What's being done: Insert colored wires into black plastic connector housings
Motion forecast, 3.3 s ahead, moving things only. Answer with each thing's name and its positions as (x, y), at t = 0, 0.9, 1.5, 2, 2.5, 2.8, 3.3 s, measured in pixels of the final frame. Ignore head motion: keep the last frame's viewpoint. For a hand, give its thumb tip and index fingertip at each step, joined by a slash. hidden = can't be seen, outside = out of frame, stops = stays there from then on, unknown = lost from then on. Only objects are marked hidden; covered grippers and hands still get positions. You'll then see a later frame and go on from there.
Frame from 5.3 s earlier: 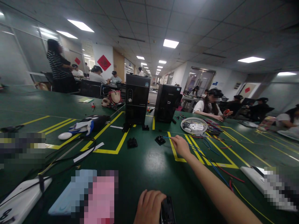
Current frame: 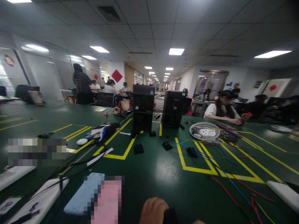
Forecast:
green-yellow wire: hidden hidden outside (203, 187) (183, 156) (182, 189) (185, 191)

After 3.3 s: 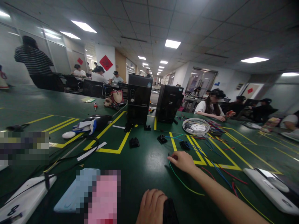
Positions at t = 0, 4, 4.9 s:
black plastic connector housing: (170, 211) (164, 198) (147, 153)
green-yellow wire: (181, 181) (176, 151) (176, 151)
left hand: (172, 223)/(167, 199) (160, 207)/(161, 186) (163, 222)/(164, 187)
right hand: (169, 157)/(172, 159) (170, 208)/(166, 210) unknown

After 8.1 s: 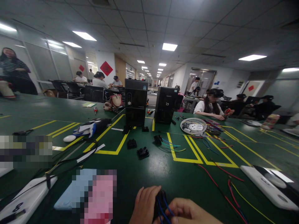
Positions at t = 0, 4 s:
right hand: outside/(168, 220) outside

